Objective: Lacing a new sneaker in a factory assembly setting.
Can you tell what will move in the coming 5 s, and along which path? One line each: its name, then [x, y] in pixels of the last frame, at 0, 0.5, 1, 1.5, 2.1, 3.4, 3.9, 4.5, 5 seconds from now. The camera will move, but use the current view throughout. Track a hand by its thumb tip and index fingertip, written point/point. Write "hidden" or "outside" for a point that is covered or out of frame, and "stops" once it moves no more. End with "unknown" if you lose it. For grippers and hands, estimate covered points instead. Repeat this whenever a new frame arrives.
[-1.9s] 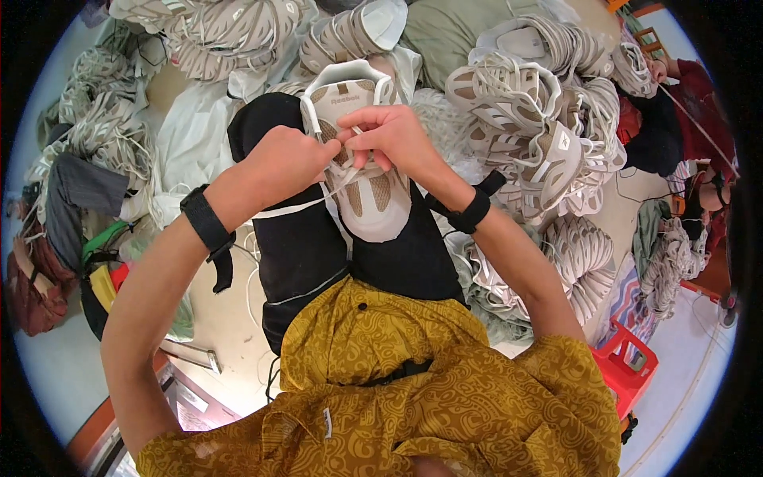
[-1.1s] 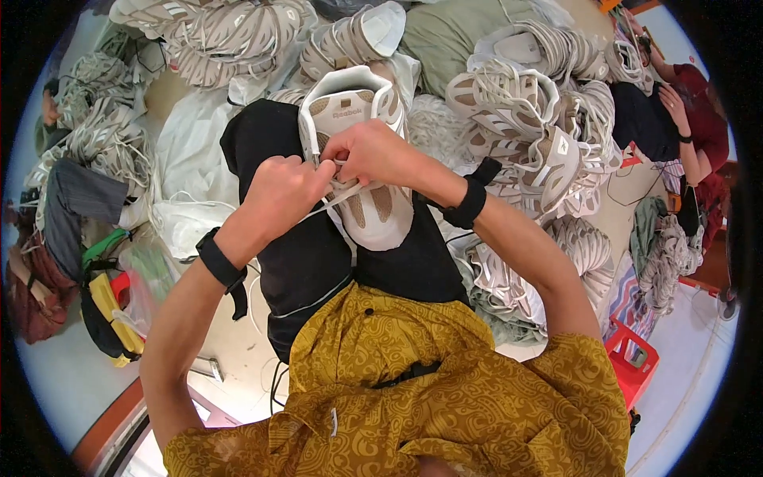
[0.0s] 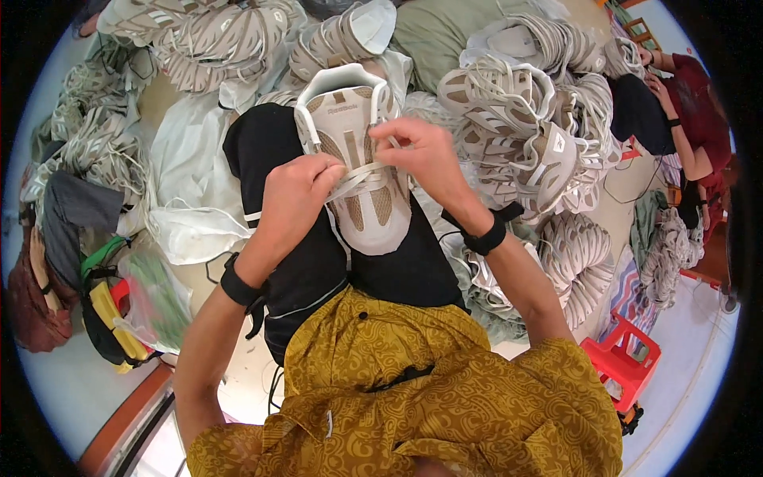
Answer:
left hand: [343, 173]/[337, 170] [362, 133]/[363, 140] [371, 148]/[366, 164] [371, 151]/[366, 169] [369, 153]/[367, 169] [373, 158]/[374, 168] [371, 167]/[376, 175] [354, 151]/[353, 161] [348, 133]/[358, 132]
right hand: [380, 157]/[371, 139] [411, 156]/[401, 144] [390, 176]/[391, 177] [385, 176]/[394, 172] [388, 167]/[391, 166] [397, 164]/[392, 144] [391, 168]/[393, 157] [383, 175]/[388, 161] [377, 166]/[379, 168]

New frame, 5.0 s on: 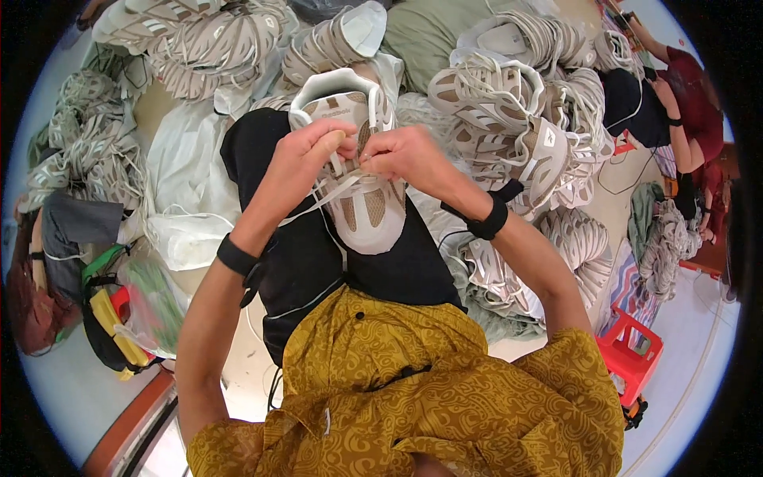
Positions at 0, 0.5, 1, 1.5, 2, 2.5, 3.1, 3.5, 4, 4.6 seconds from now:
flat white shoelace: [351, 180] [348, 172] [349, 177] [344, 177] [346, 178] [346, 173] [355, 162] [357, 163] [355, 174] [356, 166]
left hand: [338, 134]/[349, 134] [321, 114]/[342, 116] [321, 115]/[326, 116] [313, 120]/[324, 114] [316, 153]/[314, 142] [304, 142]/[310, 143] [149, 174]/[155, 168] [99, 198]/[102, 197] [330, 167]/[336, 145] [324, 159]/[321, 155]
right hand: [368, 166]/[371, 168] [341, 112]/[347, 109] [343, 157]/[337, 147] [322, 158]/[318, 151] [320, 148]/[320, 141] [328, 138]/[325, 128] [498, 29]/[495, 24] [544, 56]/[545, 44] [368, 134]/[349, 130] [371, 141]/[346, 134]

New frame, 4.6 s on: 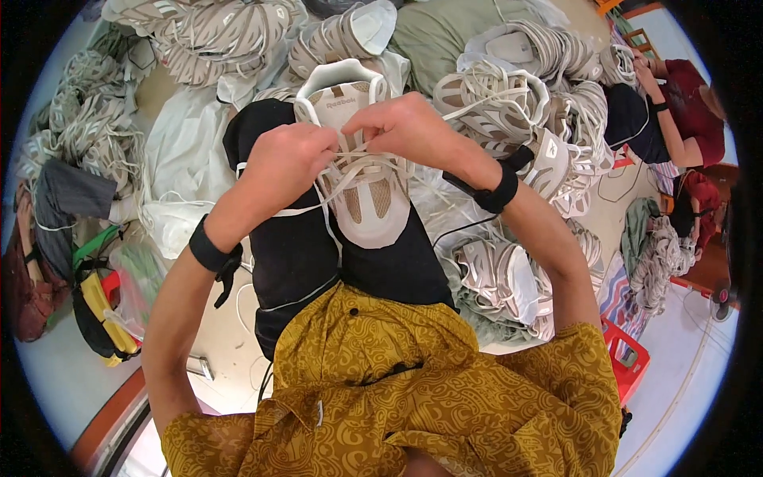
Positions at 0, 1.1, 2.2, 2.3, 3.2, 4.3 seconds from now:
left hand: [328, 154]/[325, 149] [208, 144]/[204, 139] [333, 181]/[342, 169] [334, 178]/[340, 170] [332, 158]/[337, 146] [280, 141]/[270, 140]
right hand: [375, 139]/[352, 130] [507, 84]/[498, 65] [395, 128]/[374, 113] [382, 134]/[360, 121] [392, 140]/[376, 127] [387, 133]/[372, 121]

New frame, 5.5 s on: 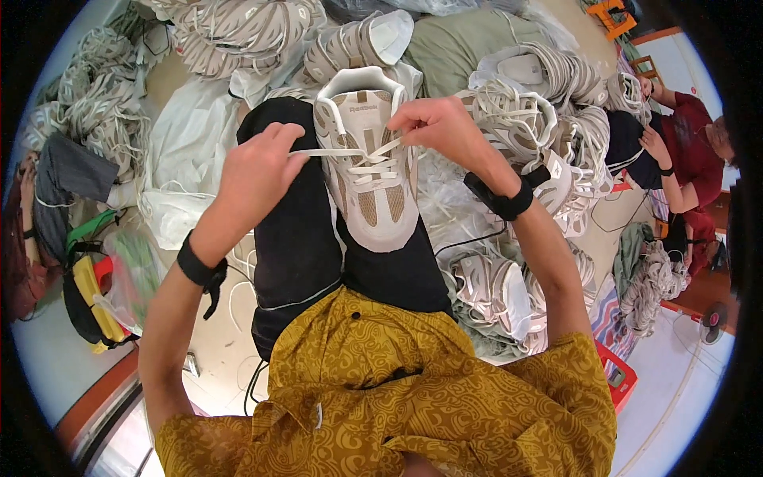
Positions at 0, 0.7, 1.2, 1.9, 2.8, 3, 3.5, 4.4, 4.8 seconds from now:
left hand: [298, 155]/[296, 137] [261, 152]/[253, 165] [199, 142]/[199, 145] [332, 180]/[344, 152] [318, 181]/[327, 174] [322, 172]/[326, 158] [309, 149]/[306, 155] [336, 160]/[347, 137] [352, 157]/[352, 152]
right hand: [407, 139]/[394, 125] [405, 139]/[394, 127] [409, 133]/[398, 125] [416, 143]/[403, 131] [457, 100]/[440, 80] [475, 81]/[465, 66] [472, 84]/[464, 72] [452, 93]/[449, 80] [392, 137]/[375, 110]

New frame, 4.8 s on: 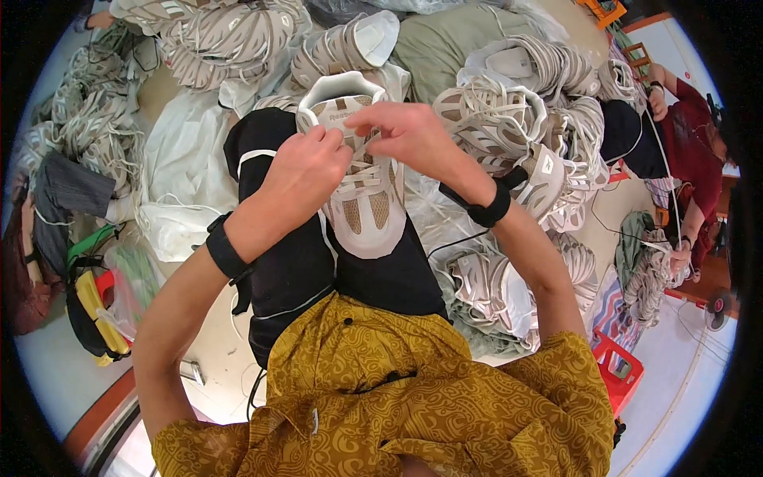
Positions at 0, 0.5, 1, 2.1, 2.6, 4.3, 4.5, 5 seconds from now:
flat white shoelace: [359, 176] [355, 175] [357, 171] [359, 166] [363, 162] [351, 172] [355, 173] [350, 184]
left hand: [335, 164]/[334, 159] [321, 161]/[317, 159] [309, 169]/[304, 169] [265, 158]/[261, 168] [263, 158]/[260, 168] [369, 259]/[384, 218] [367, 260]/[385, 221] [359, 260]/[375, 224]
right hand: [374, 142]/[355, 116] [367, 149]/[350, 135] [388, 151]/[381, 143] [406, 128]/[400, 116] [413, 118]/[408, 106] [388, 118]/[384, 103] [397, 115]/[395, 98] [334, 168]/[305, 150]

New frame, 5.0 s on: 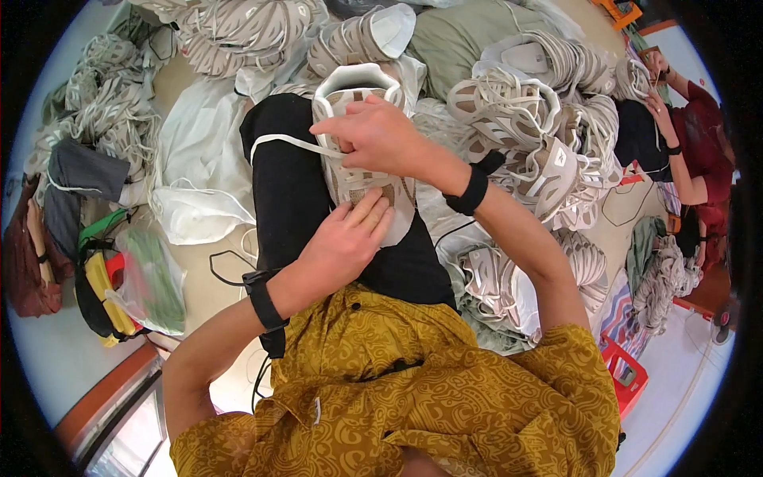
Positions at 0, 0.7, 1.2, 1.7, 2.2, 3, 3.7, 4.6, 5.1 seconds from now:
left hand: [369, 244]/[387, 209] [371, 240]/[388, 210] [371, 241]/[389, 209] [372, 243]/[390, 211] [369, 249]/[387, 216] [382, 237]/[395, 207] [371, 247]/[389, 219] [286, 146]/[295, 135] [208, 163]/[211, 146]
right hand: [347, 152]/[319, 133] [365, 138]/[334, 124] [375, 145]/[333, 135] [375, 140]/[340, 127] [381, 141]/[363, 129] [387, 143]/[370, 121] [370, 136]/[363, 119] [434, 144]/[427, 124] [469, 143]/[466, 135]

